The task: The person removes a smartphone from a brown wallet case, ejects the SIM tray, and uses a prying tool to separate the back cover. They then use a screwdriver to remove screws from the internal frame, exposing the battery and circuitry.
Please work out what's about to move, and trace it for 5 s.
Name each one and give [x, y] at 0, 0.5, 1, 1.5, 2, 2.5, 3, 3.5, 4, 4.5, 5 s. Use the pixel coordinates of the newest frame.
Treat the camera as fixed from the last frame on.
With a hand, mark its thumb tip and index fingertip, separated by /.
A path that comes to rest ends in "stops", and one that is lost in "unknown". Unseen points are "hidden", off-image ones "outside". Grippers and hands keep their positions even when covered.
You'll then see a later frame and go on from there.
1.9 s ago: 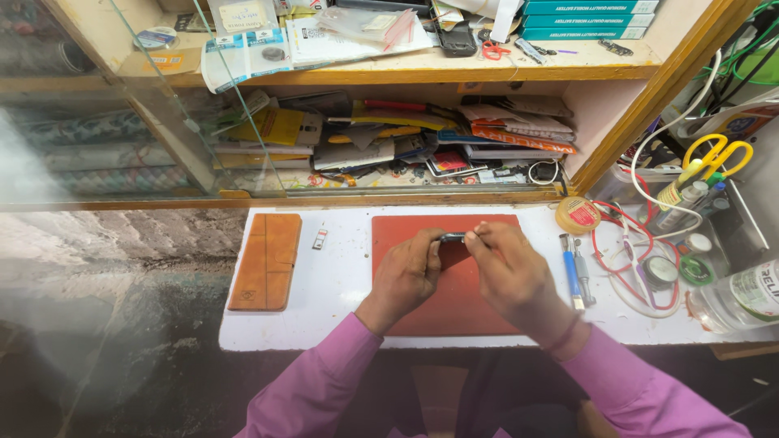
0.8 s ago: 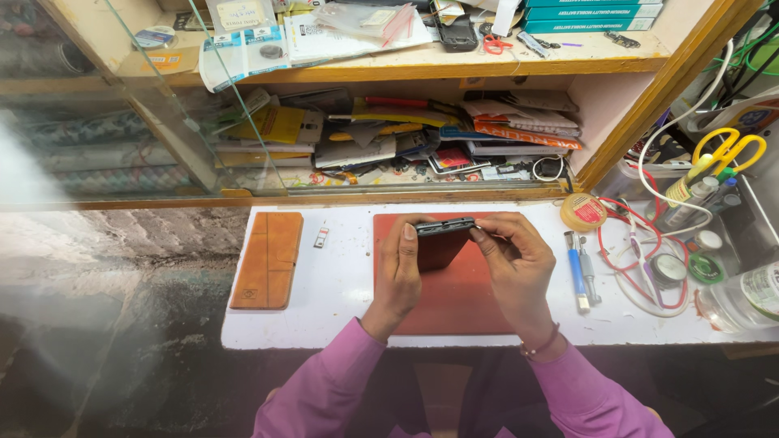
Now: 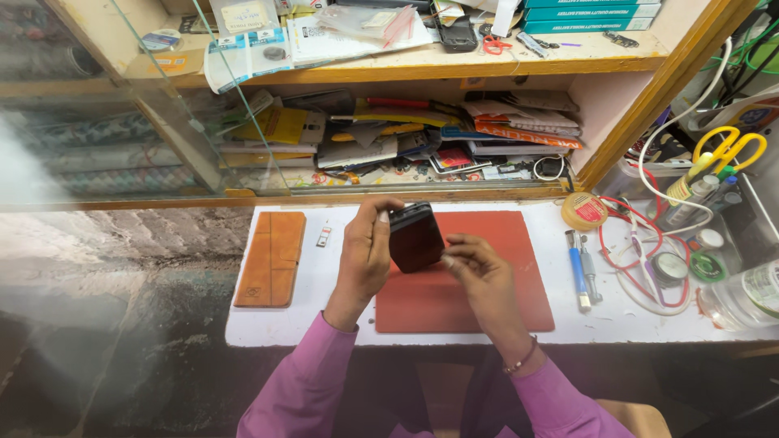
black smartphone body: [415, 236] [447, 254] [475, 261] [456, 244] [456, 245] [459, 246] [460, 255] [457, 239] [458, 239] [458, 237] [468, 259]
glossy dark phone back cover: [415, 241] [444, 253] [472, 261] [452, 244] [452, 245] [456, 246] [456, 255] [452, 239] [453, 238] [453, 237] [463, 259]
small thin prying tool: hidden hidden hidden [482, 268] [475, 276] [474, 258] [473, 237] hidden hidden hidden [459, 229]
left hand: [385, 212]/[403, 205] [407, 254]/[427, 256] [480, 279]/[459, 241] [473, 264]/[424, 202] [466, 269]/[428, 203] [473, 258]/[423, 185] [478, 272]/[431, 195] [484, 276]/[439, 198] [485, 275]/[440, 197] [482, 267]/[444, 196] [483, 280]/[440, 193]
right hand: [448, 260]/[445, 252] [475, 255]/[475, 246] [497, 243]/[493, 240] [487, 279]/[485, 260] [475, 289]/[477, 265] [482, 291]/[485, 272] [477, 249]/[483, 228] [466, 238]/[470, 219] [470, 238]/[472, 220] [469, 241]/[468, 222] [468, 236]/[458, 221]

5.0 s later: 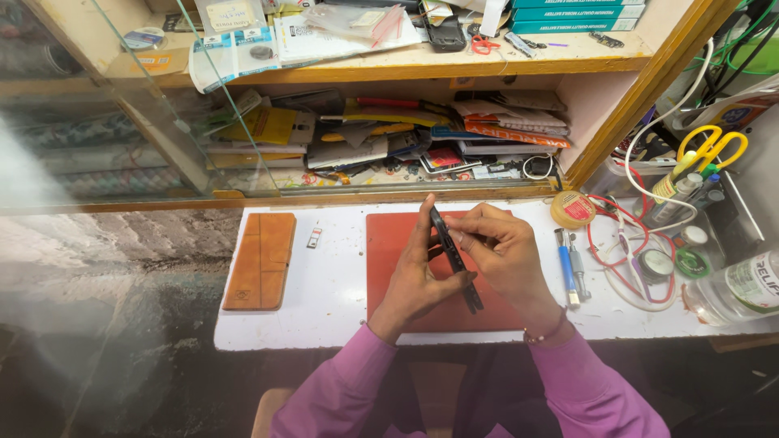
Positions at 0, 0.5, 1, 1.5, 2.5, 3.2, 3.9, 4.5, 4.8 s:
black smartphone body: [456, 258] [454, 254] [460, 247] [467, 249] [456, 247] [449, 243] [444, 241] [459, 250] [467, 250]
glossy dark phone back cover: [452, 258] [449, 254] [455, 251] [461, 253] [451, 252] [444, 245] [439, 241] [434, 244] [431, 248]
small thin prying tool: [447, 227] [472, 219] [477, 244] [488, 251] [518, 233] [609, 259] hidden hidden hidden
left hand: [471, 278]/[428, 192] [472, 277]/[421, 195] [474, 276]/[445, 208] [482, 275]/[463, 213] [475, 276]/[452, 207] [466, 276]/[446, 204] [451, 281]/[441, 202] [440, 261]/[420, 179] [427, 241]/[421, 189]
right hand: [456, 235]/[445, 220] [476, 229]/[477, 210] [482, 254]/[484, 232] [495, 261]/[496, 246] [523, 242]/[527, 230] [599, 255]/[602, 251] [446, 291]/[451, 234] [463, 290]/[462, 232] [486, 279]/[464, 241]

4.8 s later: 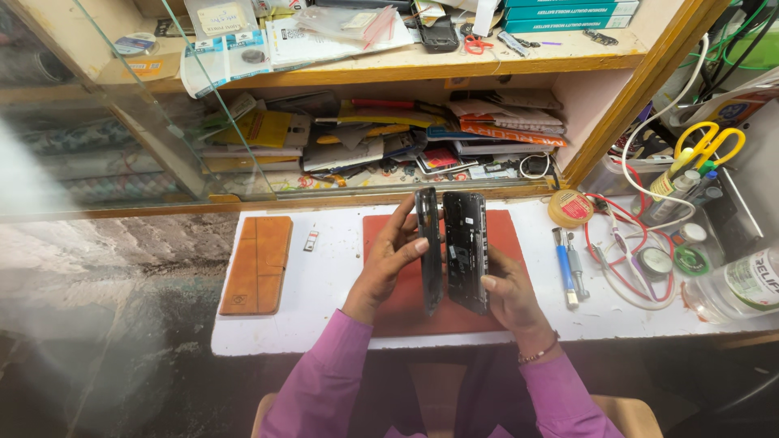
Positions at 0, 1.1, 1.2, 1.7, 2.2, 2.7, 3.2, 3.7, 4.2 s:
black smartphone body: [466, 251] [466, 258] [464, 249] [459, 259] [432, 290] [443, 296] [451, 286] stops
glossy dark phone back cover: [430, 249] [448, 269] [451, 266] [444, 276] [439, 273] [448, 273] [452, 261] [456, 252] [456, 259]
left hand: [425, 242]/[419, 190] [454, 235]/[408, 208] [447, 232]/[414, 221] [424, 238]/[408, 238] [411, 249]/[391, 264] [416, 306]/[396, 278] [409, 274]/[409, 254] [410, 257]/[409, 245] [406, 266]/[410, 248]
right hand: [485, 279]/[462, 242] [481, 266]/[466, 249] [480, 265]/[464, 249] [467, 269]/[469, 244] [451, 316]/[459, 253] [484, 306]/[460, 253] [483, 280]/[469, 255] [483, 260]/[478, 248] [575, 233]/[578, 225]

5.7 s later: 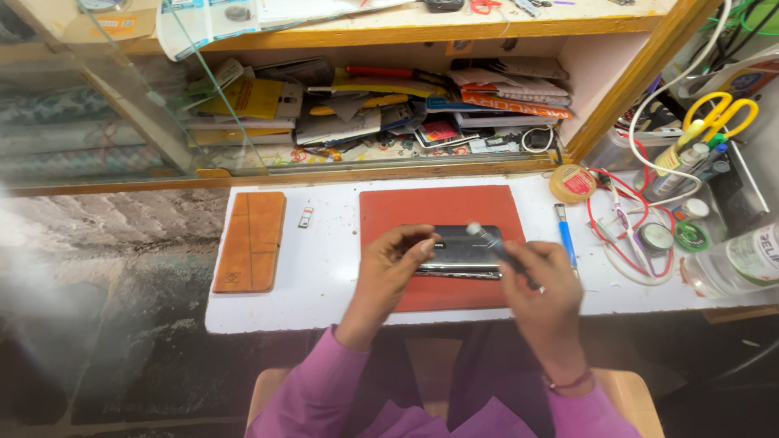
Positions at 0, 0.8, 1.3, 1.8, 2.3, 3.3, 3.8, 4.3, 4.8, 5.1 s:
glossy dark phone back cover: [456, 248] [456, 248] [456, 248] [456, 248] [456, 248] [456, 248] [456, 248] [456, 248] [456, 248] [440, 251]
gray precision screwdriver: [506, 257] [466, 265] [463, 270] [467, 263] [474, 263] [476, 263] [475, 264] [477, 264] [516, 263] [521, 275]
left hand: [429, 243]/[433, 229] [435, 238]/[445, 244] [434, 238]/[448, 238] [443, 239]/[454, 232] [446, 244]/[455, 236] [442, 246]/[451, 235] [439, 240]/[452, 239] [448, 245]/[457, 237] [424, 282]/[417, 227] [411, 275]/[412, 235]
right hand: [507, 265]/[513, 244] [475, 277]/[470, 256] [476, 277]/[464, 259] [477, 277]/[470, 255] [488, 276]/[480, 257] [492, 273]/[486, 256] [493, 273]/[485, 256] [496, 270]/[483, 256] [521, 279]/[523, 258] [527, 285]/[546, 257]

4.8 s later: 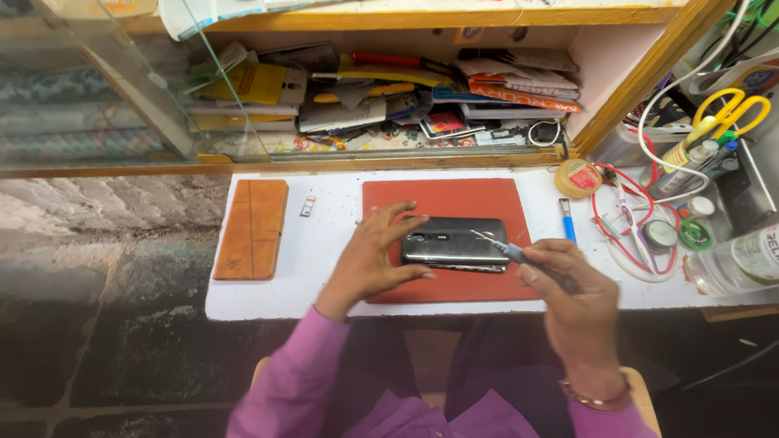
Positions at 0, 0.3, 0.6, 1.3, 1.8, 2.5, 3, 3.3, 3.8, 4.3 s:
glossy dark phone back cover: [454, 241] [454, 241] [453, 237] [449, 228] [448, 228] [414, 229] [449, 243] stops
gray precision screwdriver: [523, 257] [527, 269] [533, 264] [466, 254] [464, 250] [483, 247] [495, 245] [546, 253] [544, 265] [535, 260]
left hand: [429, 274]/[423, 219] [416, 267]/[417, 226] [413, 251]/[413, 221] [417, 236]/[410, 216] [416, 237]/[411, 217] [413, 243]/[407, 218] [417, 270]/[404, 215] [387, 241]/[377, 206] [418, 284]/[384, 195] [416, 280]/[394, 193]
right hand: [528, 273]/[531, 252] [534, 279]/[555, 252] [540, 275]/[565, 247] [464, 262]/[470, 244] [458, 258]/[463, 240] [426, 243]/[431, 235] [484, 245]/[490, 231] [561, 244]/[562, 243] [564, 267]/[568, 265] [553, 258]/[554, 255]

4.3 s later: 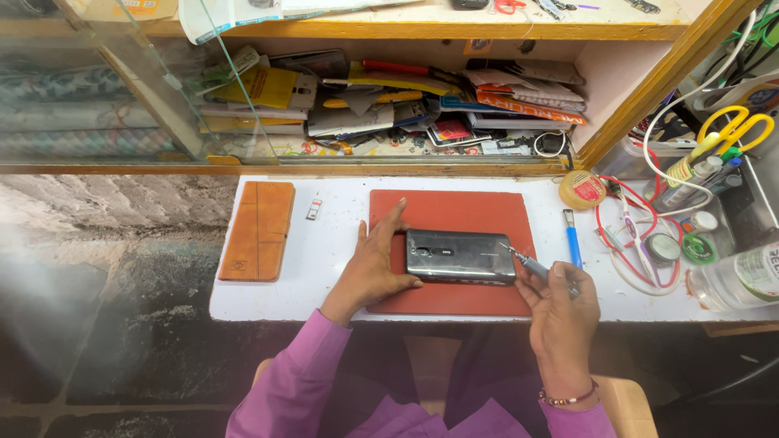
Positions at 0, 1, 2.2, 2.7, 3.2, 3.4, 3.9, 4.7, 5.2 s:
black smartphone body: [460, 279] [425, 277] stops
glossy dark phone back cover: [459, 254] [456, 249] [450, 249] [447, 248] [421, 248] [415, 248] [422, 249] [413, 245] [412, 245]
gray precision screwdriver: [539, 270] [463, 277] [463, 274] [461, 268] hidden hidden hidden [436, 265] [434, 268]
left hand: [421, 287]/[401, 201] [414, 272]/[415, 239] [413, 265]/[414, 234] [413, 265]/[414, 235] [412, 263]/[413, 233] stops
right hand: [558, 268]/[558, 265] [465, 280]/[471, 254] [461, 273]/[466, 251] [455, 266]/[462, 250] [425, 264]/[441, 253] [425, 262]/[431, 250] [428, 267]/[434, 252] [431, 273]/[424, 254] [434, 276]/[424, 260]

